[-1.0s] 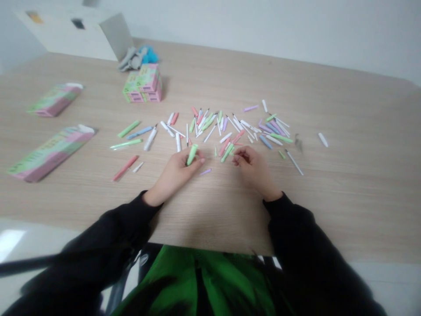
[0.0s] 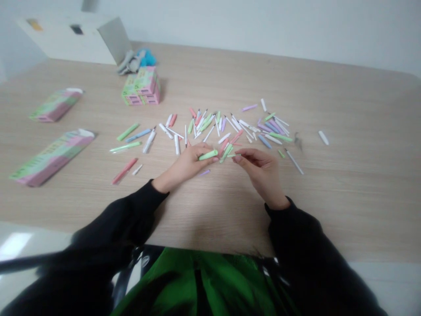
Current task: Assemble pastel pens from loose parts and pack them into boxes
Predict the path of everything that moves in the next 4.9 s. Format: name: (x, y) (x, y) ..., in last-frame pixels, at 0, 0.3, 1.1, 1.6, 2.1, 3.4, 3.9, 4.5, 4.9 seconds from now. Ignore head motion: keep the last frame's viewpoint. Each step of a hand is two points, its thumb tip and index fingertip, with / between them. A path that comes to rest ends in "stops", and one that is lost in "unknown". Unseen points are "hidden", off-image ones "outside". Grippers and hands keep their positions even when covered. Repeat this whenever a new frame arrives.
green pen upper barrel: (207, 155) (208, 156) (207, 156) (207, 157) (208, 158) (219, 170) (215, 167) (202, 152) (198, 145)
small green pen plunger: (232, 155) (230, 159) (227, 160) (227, 163) (226, 162) (226, 158) hidden hidden hidden
left hand: (220, 158)/(218, 161) (221, 161)/(220, 165) (220, 162)/(219, 165) (222, 164)/(221, 168) (224, 167)/(220, 173) (224, 165)/(224, 180) (219, 161)/(225, 171) (207, 149)/(209, 160) (203, 146)/(203, 157)
right hand: (234, 158)/(235, 154) (233, 161)/(234, 158) (231, 162)/(231, 160) (230, 164)/(230, 163) (225, 164)/(217, 162) (227, 158)/(227, 159) (239, 155)/(235, 158) (272, 145)/(267, 142) (259, 125)/(254, 125)

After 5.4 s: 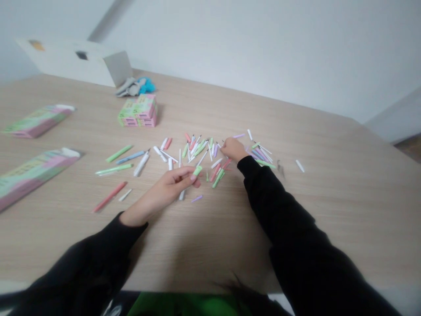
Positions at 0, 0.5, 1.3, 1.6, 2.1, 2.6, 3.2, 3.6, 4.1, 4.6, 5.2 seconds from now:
green pen upper barrel: (196, 173) (196, 173) (194, 170) (195, 170) (192, 168) (195, 177) (195, 175) (187, 173) (189, 183) (197, 192) (185, 184)
white pen refill: hidden hidden hidden hidden (221, 139) (195, 147) (191, 165) (185, 159) (196, 169) (207, 176) (183, 163)
left hand: (199, 176)/(198, 186) (199, 175)/(198, 186) (196, 174)/(195, 184) (196, 174)/(196, 184) (196, 170)/(198, 179) (197, 174)/(200, 187) (199, 176)/(199, 186) (194, 172)/(200, 169) (196, 172)/(195, 184) (203, 181)/(206, 187) (187, 168)/(194, 171)
right hand: (223, 148)/(223, 148) (226, 144)/(226, 145) (223, 147)/(223, 143) (222, 146)/(223, 143) (219, 137)/(221, 140) (202, 134)/(210, 143) (192, 162)/(204, 166) (234, 161)/(234, 159) (270, 182)/(269, 178) (288, 180)/(283, 178) (288, 181)/(284, 179)

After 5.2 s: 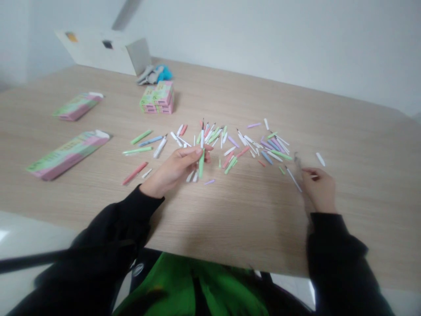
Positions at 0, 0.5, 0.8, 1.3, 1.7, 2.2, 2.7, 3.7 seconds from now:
green pen upper barrel: (201, 164) (165, 142) (156, 137) (159, 144) (162, 147) (188, 165) stops
white pen refill: (203, 139) (159, 114) (147, 109) (157, 114) (164, 119) (204, 155) (202, 153) (202, 151)
tiny metal pen spring: hidden hidden hidden hidden (207, 144) (211, 141) (215, 141) (210, 144)
left hand: (204, 149)/(210, 153) (165, 125)/(170, 124) (154, 121)/(161, 121) (163, 125)/(171, 128) (171, 130)/(175, 136) (199, 160)/(199, 169) (195, 159)/(195, 168) (196, 157)/(199, 166)
right hand: (305, 174)/(302, 172) (279, 163)/(277, 159) (244, 145)/(236, 144) (210, 149)/(207, 150) (211, 145)/(209, 149) (211, 137)/(209, 140) (218, 139)/(214, 142) (225, 153)/(223, 145)

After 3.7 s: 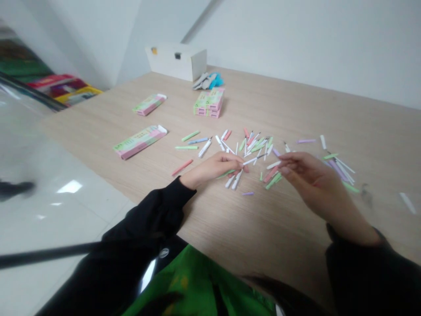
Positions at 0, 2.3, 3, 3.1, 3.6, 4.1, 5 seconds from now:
green pen upper barrel: (232, 170) (166, 141) (161, 167) (168, 170) (194, 176) (218, 186) (234, 197)
white pen refill: (250, 162) (162, 114) (164, 146) (173, 149) (202, 159) (233, 178) (252, 190)
tiny metal pen spring: (261, 156) (160, 100) (165, 136) (176, 138) (207, 150) (242, 172) (264, 185)
green tapered pen lower barrel: hidden (257, 146) (257, 146) (257, 146) (257, 148) (270, 160) (303, 185)
left hand: (242, 166)/(244, 175) (168, 123)/(172, 127) (166, 153)/(172, 157) (173, 156)/(180, 161) (201, 166)/(204, 173) (228, 185)/(230, 192) (248, 199)/(248, 204)

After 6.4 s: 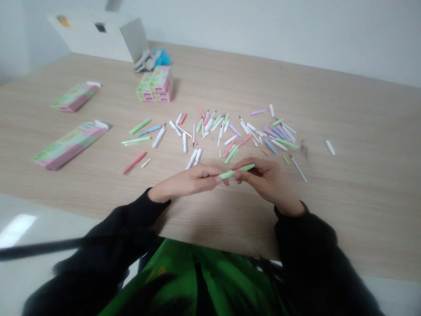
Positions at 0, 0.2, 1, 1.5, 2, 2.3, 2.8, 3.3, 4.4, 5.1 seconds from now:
green pen upper barrel: (221, 177) (220, 175) (222, 176) (220, 173) (214, 177) (211, 178) (212, 182) (221, 178) (223, 167) (203, 139)
green tapered pen lower barrel: (243, 169) (246, 167) (244, 165) (241, 168) (240, 168) (240, 167) (241, 169) (243, 170) (254, 164) (271, 130)
open pink and green pen box: (71, 145) (71, 145) (71, 145) (71, 145) (71, 145) (71, 145) (71, 145) (71, 145) (71, 145) (110, 153)
left hand: (226, 180)/(228, 188) (226, 180)/(231, 183) (227, 181)/(223, 186) (227, 175)/(222, 181) (225, 168)/(223, 179) (225, 169)/(225, 178) (225, 173)/(225, 189) (227, 176)/(225, 189) (133, 130)/(123, 117) (122, 172)/(105, 142)
right hand: (232, 175)/(232, 172) (232, 175)/(234, 171) (231, 170)/(234, 168) (228, 172)/(230, 170) (230, 169)/(231, 168) (230, 169)/(231, 169) (230, 172)/(232, 171) (231, 172)/(232, 172) (244, 162)/(244, 163) (242, 132)/(243, 129)

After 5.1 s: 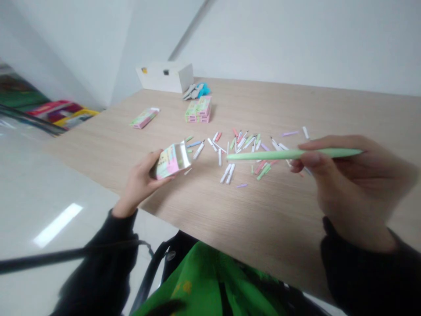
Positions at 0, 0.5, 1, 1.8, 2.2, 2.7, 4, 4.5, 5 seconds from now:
green pen upper barrel: (260, 155) (215, 182) hidden hidden hidden hidden hidden hidden hidden
green tapered pen lower barrel: (329, 154) (244, 176) hidden hidden hidden hidden hidden hidden hidden
open pink and green pen box: (171, 161) (195, 184) (173, 167) (137, 154) (169, 146) stops
pink pen upper barrel: (181, 170) (181, 170) (181, 170) (181, 170) (182, 167) (226, 153) (233, 157) (233, 156) (240, 168)
small pink pen plunger: (300, 174) (300, 174) (300, 174) (300, 174) (300, 174) (300, 174) (300, 174) (301, 174) (258, 170)
left hand: (174, 176)/(167, 152) (198, 202)/(192, 170) (180, 183)/(167, 155) (156, 157)/(150, 152) (184, 167)/(177, 172) (228, 155)/(230, 159) (233, 160)/(235, 161) (235, 163)/(235, 162) (252, 174)/(249, 177)
right hand: (295, 153)/(298, 151) (221, 181)/(220, 183) (228, 181)/(208, 171) (272, 199)/(262, 200) (280, 185)/(271, 185) (257, 165)/(259, 171) (323, 183)/(318, 186) (300, 173)/(298, 174) (258, 171)/(260, 173)

